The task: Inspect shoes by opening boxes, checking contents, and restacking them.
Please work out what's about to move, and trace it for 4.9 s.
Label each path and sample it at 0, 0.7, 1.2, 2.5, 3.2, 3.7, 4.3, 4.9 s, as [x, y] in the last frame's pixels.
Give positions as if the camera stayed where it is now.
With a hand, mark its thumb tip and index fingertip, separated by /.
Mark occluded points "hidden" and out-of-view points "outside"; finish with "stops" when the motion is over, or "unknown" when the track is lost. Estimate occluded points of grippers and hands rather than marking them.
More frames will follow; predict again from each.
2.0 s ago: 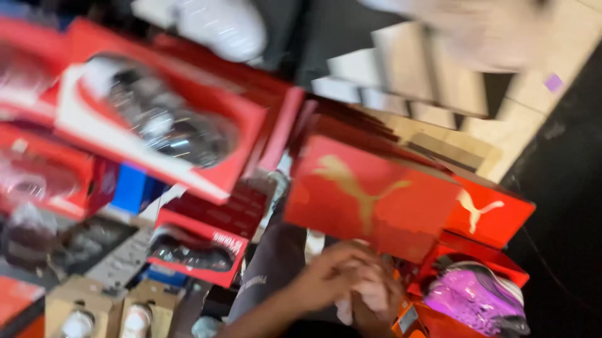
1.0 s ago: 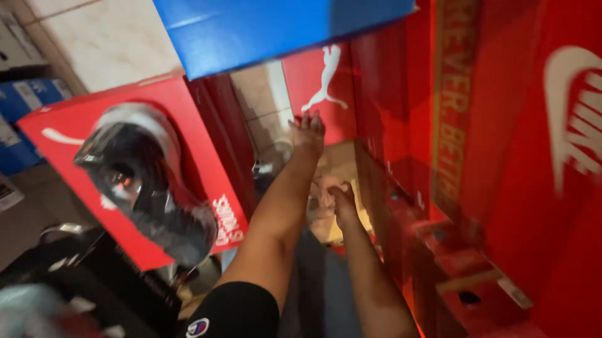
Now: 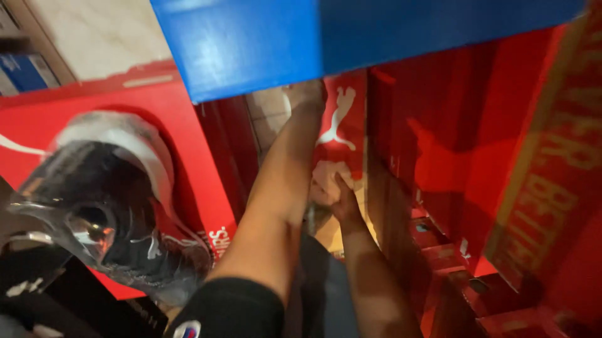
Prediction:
red Puma shoebox with white logo: [337, 127] outside hidden hidden hidden hidden outside outside
pink cloth: [328, 181] outside outside hidden hidden hidden hidden outside
right hand: [337, 173]/[327, 169] outside outside unknown

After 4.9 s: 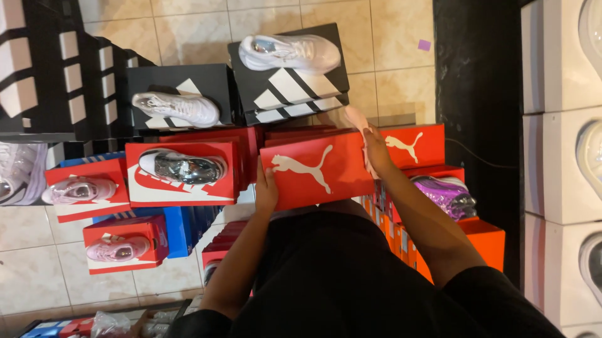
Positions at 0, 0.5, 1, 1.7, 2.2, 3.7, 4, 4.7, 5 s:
red Puma shoebox with white logo: [316, 170] [312, 170] [313, 171] [325, 169] [332, 168] [334, 152] [330, 155] [338, 173] [337, 181]
pink cloth: [360, 129] [343, 204] [354, 198] [304, 185] [281, 160] [284, 187] [305, 192] [290, 207] [266, 198]
left hand: [267, 168]/[258, 157] [262, 170]/[251, 156] [262, 174]/[252, 160] [300, 190]/[295, 170] [274, 153]/[264, 156] [279, 194]/[267, 199] [306, 193]/[297, 199] [283, 195]/[275, 194] [248, 194]/[252, 190]
right hand: [366, 130]/[363, 122] [318, 207]/[343, 203] [339, 204]/[318, 193] [306, 172]/[299, 176] [356, 160]/[374, 130] [357, 146]/[372, 119] [355, 148]/[373, 121] [365, 155]/[374, 131] [389, 135]/[380, 132]

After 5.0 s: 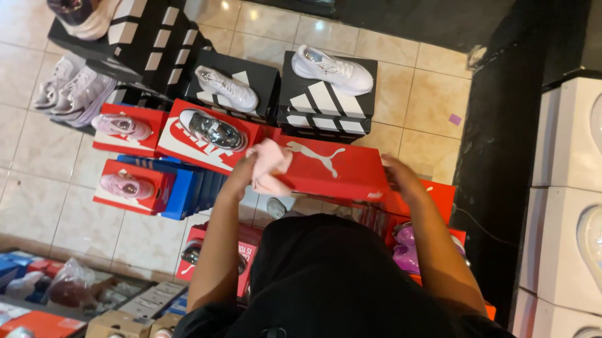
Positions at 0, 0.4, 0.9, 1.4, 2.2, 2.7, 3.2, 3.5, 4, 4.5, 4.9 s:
red Puma shoebox with white logo: [329, 171] [327, 164] [326, 158] [324, 154] [330, 144] [328, 138] [326, 140] [324, 147] [322, 146] [317, 148] [321, 146]
pink cloth: [270, 165] [275, 126] [288, 107] [285, 85] [320, 117] [357, 108] [381, 115] [320, 105] [320, 114] [367, 130] [309, 107]
left hand: [258, 154]/[262, 158] [265, 127]/[256, 121] [284, 85]/[279, 85] [269, 67]/[263, 70] [313, 130]/[315, 115] [340, 125]/[342, 105] [374, 145]/[379, 125] [316, 117]/[314, 100] [312, 120]/[313, 111] [365, 136]/[369, 121] [302, 110]/[301, 100]
right hand: [384, 155]/[380, 155] [390, 141]/[383, 135] [388, 153]/[377, 142] [386, 146]/[381, 128] [395, 126]/[383, 123] [392, 114]/[386, 113] [394, 116]/[378, 120] [384, 127]/[377, 125] [385, 123]/[379, 121] [381, 131]/[376, 129] [382, 127]/[376, 124]

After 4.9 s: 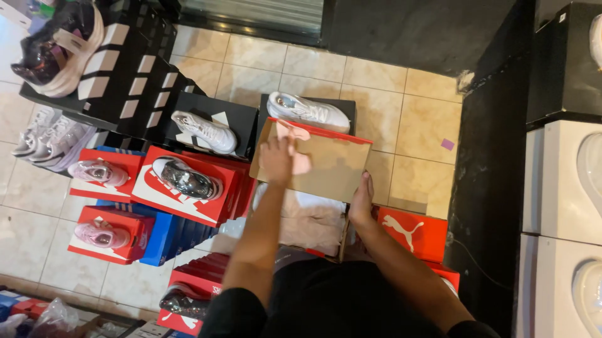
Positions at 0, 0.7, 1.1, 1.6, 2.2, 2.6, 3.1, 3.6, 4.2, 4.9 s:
red Puma shoebox with white logo: [305, 191] [303, 194] [299, 222] [286, 223] [436, 219] [432, 212] [423, 214] [418, 220] [424, 222] [424, 222]
pink cloth: [294, 146] [267, 169] [219, 226] [226, 237] [374, 228] [395, 224] [393, 226] [387, 228] [347, 210] [295, 203]
left hand: [287, 149]/[285, 140] [261, 175]/[263, 163] [220, 204]/[220, 206] [248, 217]/[247, 209] [391, 201]/[379, 200] [405, 199]/[391, 203] [397, 205]/[386, 213] [393, 211]/[385, 210] [335, 200]/[352, 208] [282, 195]/[280, 194]
right hand: [366, 171]/[361, 166] [369, 185]/[363, 172] [335, 229]/[360, 214] [325, 230]/[343, 223] [482, 214]/[480, 218] [468, 205]/[468, 209] [456, 208]/[459, 213] [452, 213]/[462, 220] [340, 219]/[345, 205] [286, 219]/[284, 204]

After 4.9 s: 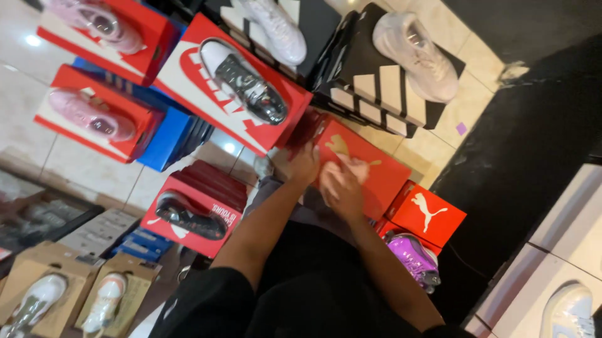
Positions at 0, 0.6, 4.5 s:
red Puma shoebox with gold logo: [359, 167] [362, 168] [371, 174]
pink cloth: [344, 174] [346, 124] [293, 204]
left hand: [317, 148]/[311, 142] [325, 145]/[312, 133] [325, 149]/[323, 137]
right hand: [326, 187]/[330, 169] [342, 118]/[341, 114] [295, 196]/[297, 190]

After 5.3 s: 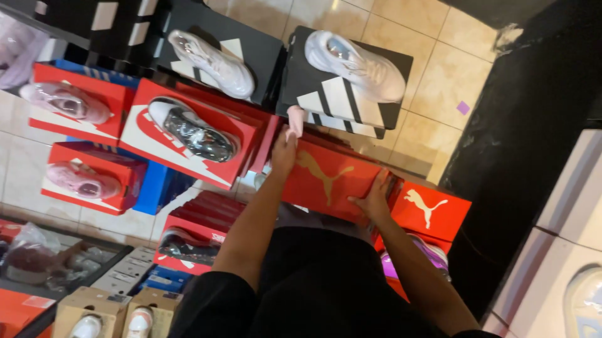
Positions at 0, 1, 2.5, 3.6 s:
red Puma shoebox with gold logo: [334, 180] [355, 160] [345, 153] [340, 164]
pink cloth: [294, 122] [360, 121] [395, 132] [299, 180]
left hand: [295, 135]/[288, 128] [381, 129]/[369, 111] [402, 138]/[412, 128] [279, 168]/[286, 163]
right hand: [347, 197]/[387, 165] [405, 162]/[413, 140] [402, 166]/[409, 136] [400, 182]/[407, 164]

